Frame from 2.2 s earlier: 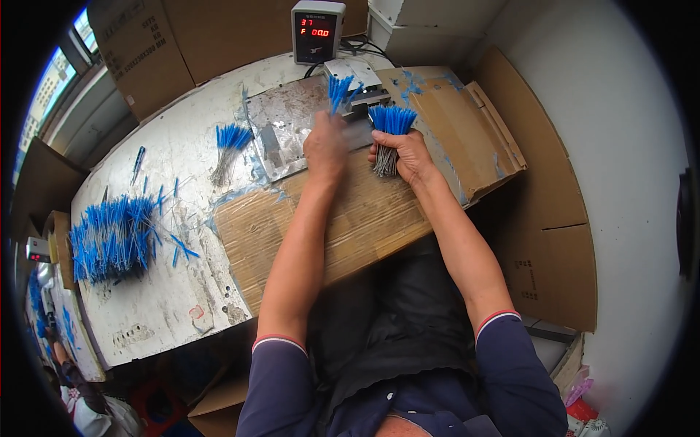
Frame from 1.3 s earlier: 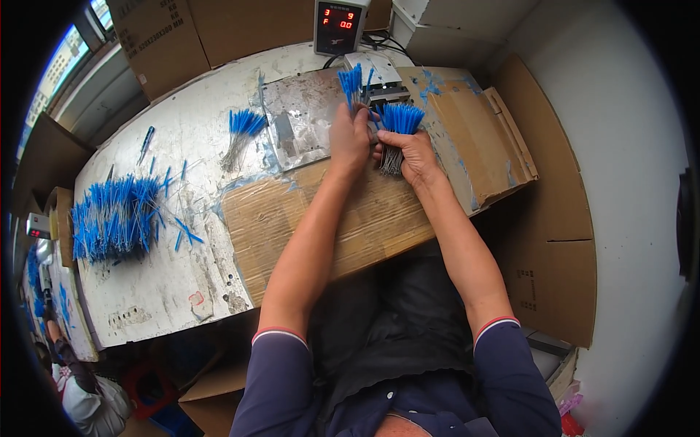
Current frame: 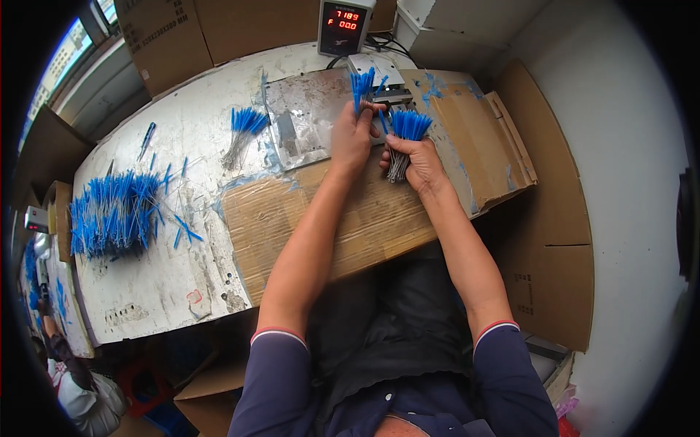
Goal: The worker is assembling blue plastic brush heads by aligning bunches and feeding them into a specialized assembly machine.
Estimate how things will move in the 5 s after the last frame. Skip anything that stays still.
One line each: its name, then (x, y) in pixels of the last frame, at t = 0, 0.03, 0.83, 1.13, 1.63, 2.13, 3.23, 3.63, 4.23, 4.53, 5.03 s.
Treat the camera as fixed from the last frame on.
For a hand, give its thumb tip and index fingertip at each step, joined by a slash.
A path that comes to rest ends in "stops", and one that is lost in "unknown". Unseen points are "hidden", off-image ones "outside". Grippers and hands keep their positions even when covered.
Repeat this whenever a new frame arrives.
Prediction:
small bunch of blue wire-stemmed brushes: (360, 91) (360, 90) (346, 90) (349, 89) (339, 86) (372, 99) (357, 98) (367, 104) (368, 108) (373, 108) (383, 125)
thick bundle of blue wire-stemmed brushes: (405, 141) (406, 141) (406, 129) (411, 127) (412, 123) (414, 132) (411, 124) (415, 128) (422, 134) stops
left hand: (369, 109)/(375, 110) (370, 110)/(375, 110) (356, 108)/(360, 111) (359, 107)/(362, 109) (345, 105)/(343, 106) (362, 118)/(360, 114) (349, 112)/(345, 113) (356, 117)/(352, 119) (354, 121)/(350, 122) (358, 124)/(356, 124) (363, 136)/(363, 135)
right hand: (389, 138)/(391, 134) (389, 138)/(391, 134) (393, 129)/(395, 129) (395, 125)/(397, 127) (395, 122)/(397, 124) (395, 125)/(400, 126) (391, 122)/(395, 126) (400, 118)/(401, 123) (409, 122)/(408, 122) stops

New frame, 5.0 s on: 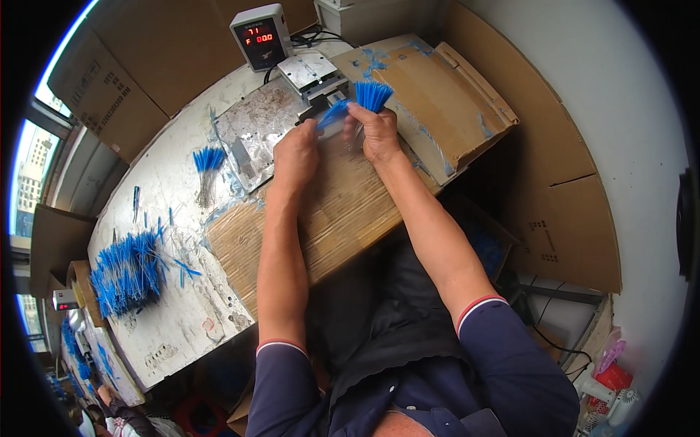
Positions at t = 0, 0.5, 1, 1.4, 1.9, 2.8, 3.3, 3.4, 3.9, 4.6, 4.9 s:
small bunch of blue wire-stemmed brushes: (329, 117) (319, 104) (315, 108) (320, 117) (304, 119) (290, 117) (280, 117) (288, 116) (267, 126) (308, 117) (317, 118)
thick bundle of blue wire-stemmed brushes: (367, 111) (369, 111) (363, 88) (322, 74) (348, 78) (348, 132) (370, 120) (360, 125) (360, 112) stops
left hand: (313, 135)/(313, 134) (317, 127)/(318, 125) (325, 123)/(329, 118) (332, 127)/(335, 124) (323, 116)/(325, 121) (313, 118)/(311, 117) (302, 111)/(299, 114) (312, 114)/(308, 115) (280, 115)/(284, 115) (303, 126)/(298, 116) (308, 132)/(306, 119)
right hand: (350, 102)/(351, 107) (356, 102)/(350, 106) (343, 83)/(342, 86) (304, 80)/(310, 83) (322, 86)/(322, 88) (331, 134)/(333, 133) (356, 117)/(357, 120) (344, 125)/(347, 123) (342, 121)/(347, 117) (340, 112)/(344, 112) (344, 112)/(347, 112)

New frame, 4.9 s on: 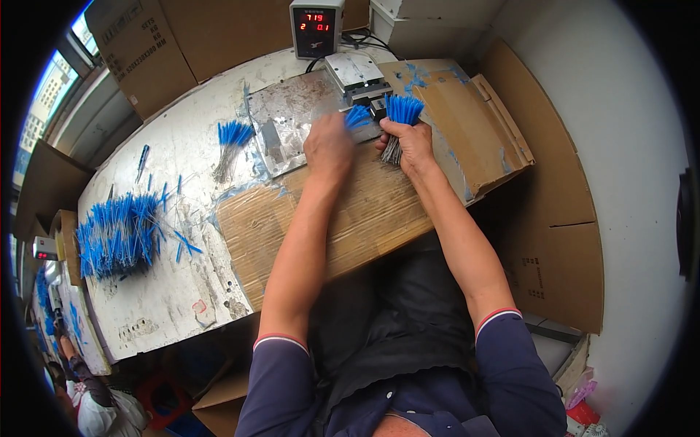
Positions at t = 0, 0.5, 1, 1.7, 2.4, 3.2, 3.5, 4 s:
small bunch of blue wire-stemmed brushes: (353, 119) (354, 117) (332, 110) (323, 111) (310, 110) (349, 112) stops
left hand: (341, 130)/(343, 118) (339, 128)/(340, 119) (335, 118)/(330, 108) (339, 112)/(338, 109) (319, 112)/(318, 108) (340, 123)/(341, 114) stops
right hand: (383, 120)/(385, 121) (388, 127)/(390, 126) (377, 131)/(378, 128) (381, 134)/(384, 127) (376, 124)/(380, 124) (383, 122)/(386, 119) (385, 124)/(388, 123) (382, 131)/(383, 127)

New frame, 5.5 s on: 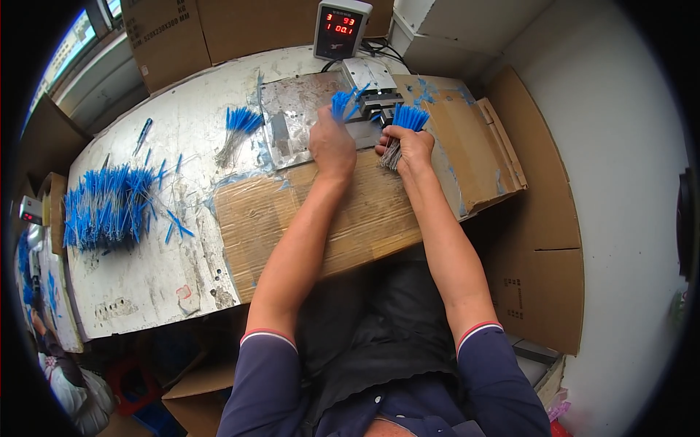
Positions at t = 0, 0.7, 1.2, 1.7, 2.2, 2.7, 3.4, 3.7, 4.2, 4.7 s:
small bunch of blue wire-stemmed brushes: (340, 108) (365, 118) (344, 108) (356, 114) (363, 116) (354, 109) (332, 104) (353, 109) (334, 106) (333, 105)
thick bundle of blue wire-stemmed brushes: (402, 133) (405, 138) (399, 131) (402, 135) (403, 139) (403, 139) (412, 140) (391, 143) (399, 135) (400, 130)
left hand: (336, 115)/(331, 109) (349, 128)/(350, 120) (336, 124)/(333, 118) (344, 127)/(342, 116) (346, 132)/(347, 119) (346, 123)/(342, 117) (338, 111)/(336, 106) (357, 115)/(354, 111) (344, 110)/(343, 112) (339, 109)/(336, 109)
right hand: (387, 128)/(390, 131) (387, 135)/(392, 134) (382, 129)/(386, 131) (388, 125)/(391, 129) (386, 132)/(391, 133) (386, 132)/(390, 134) (398, 131)/(400, 133) (373, 144)/(379, 139) (381, 134)/(386, 132) (383, 131)/(388, 132)

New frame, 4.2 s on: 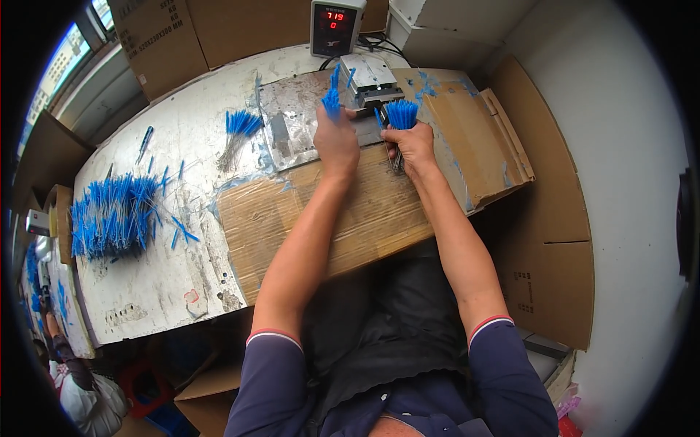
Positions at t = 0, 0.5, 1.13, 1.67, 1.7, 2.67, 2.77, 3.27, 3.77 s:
small bunch of blue wire-stemmed brushes: (331, 104) (331, 103) (357, 106) (362, 108) (357, 105) (348, 102) (352, 104) (363, 108) (347, 102)
left hand: (342, 107)/(341, 110) (337, 106)/(334, 106) (349, 122)/(346, 113) (348, 124)/(346, 117) (345, 122)/(343, 116) (339, 116)/(337, 108) (344, 119)/(341, 110) (347, 124)/(348, 118) (339, 120)/(335, 115)

